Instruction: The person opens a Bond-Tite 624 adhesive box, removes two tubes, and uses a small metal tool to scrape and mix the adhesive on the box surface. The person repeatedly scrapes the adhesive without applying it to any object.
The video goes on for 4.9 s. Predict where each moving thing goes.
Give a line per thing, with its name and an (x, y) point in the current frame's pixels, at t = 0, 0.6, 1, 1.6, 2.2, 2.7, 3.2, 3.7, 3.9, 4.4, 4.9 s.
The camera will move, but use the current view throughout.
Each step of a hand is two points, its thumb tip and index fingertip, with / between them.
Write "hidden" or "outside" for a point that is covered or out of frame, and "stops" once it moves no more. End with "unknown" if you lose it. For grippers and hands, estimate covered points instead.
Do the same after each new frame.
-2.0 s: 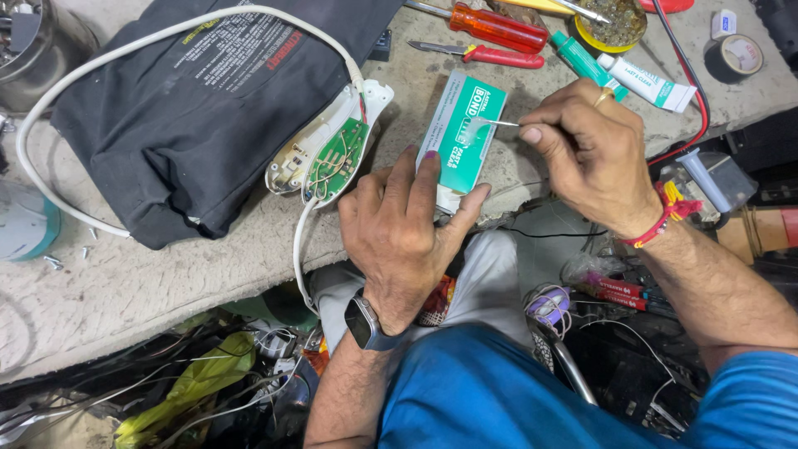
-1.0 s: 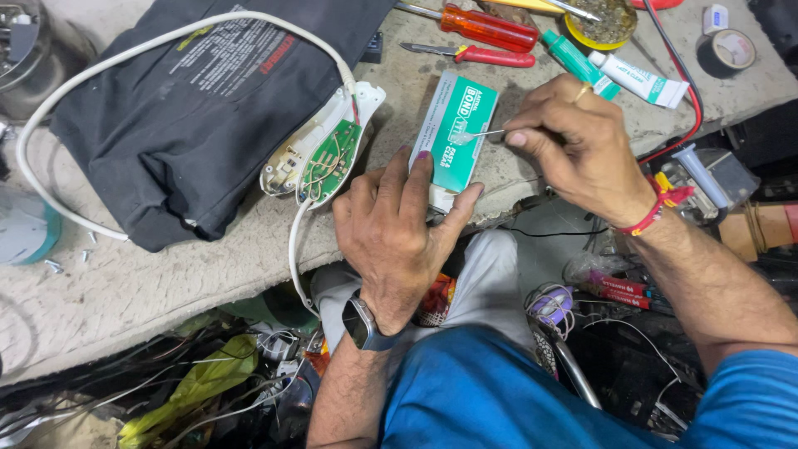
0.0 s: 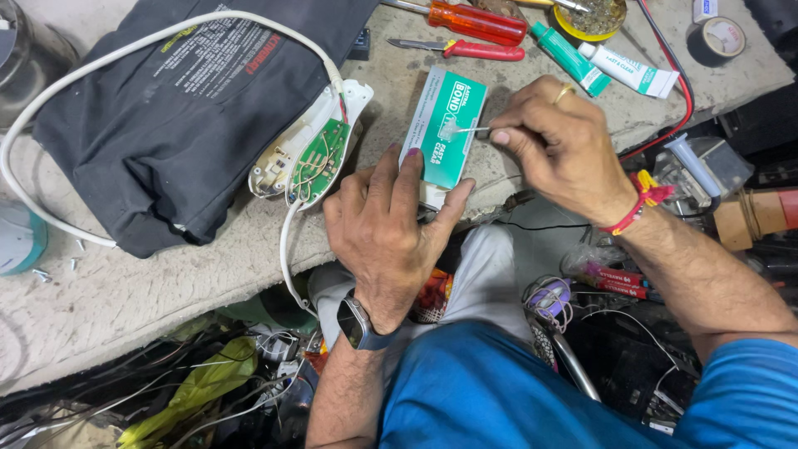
small red-handled screwdriver: (484, 128) (492, 123) (483, 134) (488, 130) (497, 115) (486, 141) (489, 144) (488, 149) (486, 150) (488, 133) (497, 128)
left hand: (470, 185)/(413, 153) (469, 186)/(414, 153) (470, 186)/(415, 154) (472, 183)/(416, 150) (470, 183)/(415, 151) (477, 183)/(418, 150) (483, 185)/(423, 152) (486, 179)/(429, 150) (486, 184)/(431, 154) (483, 193)/(426, 155) (476, 196)/(421, 158)
right hand: (502, 133)/(505, 129) (496, 127)/(498, 118) (500, 137)/(503, 130) (495, 143)/(505, 138) (498, 139)/(511, 129) (493, 153)/(503, 146) (503, 157)/(505, 151) (500, 163)/(500, 161) (503, 168)/(499, 159) (494, 152)/(503, 141) (498, 142)/(513, 130)

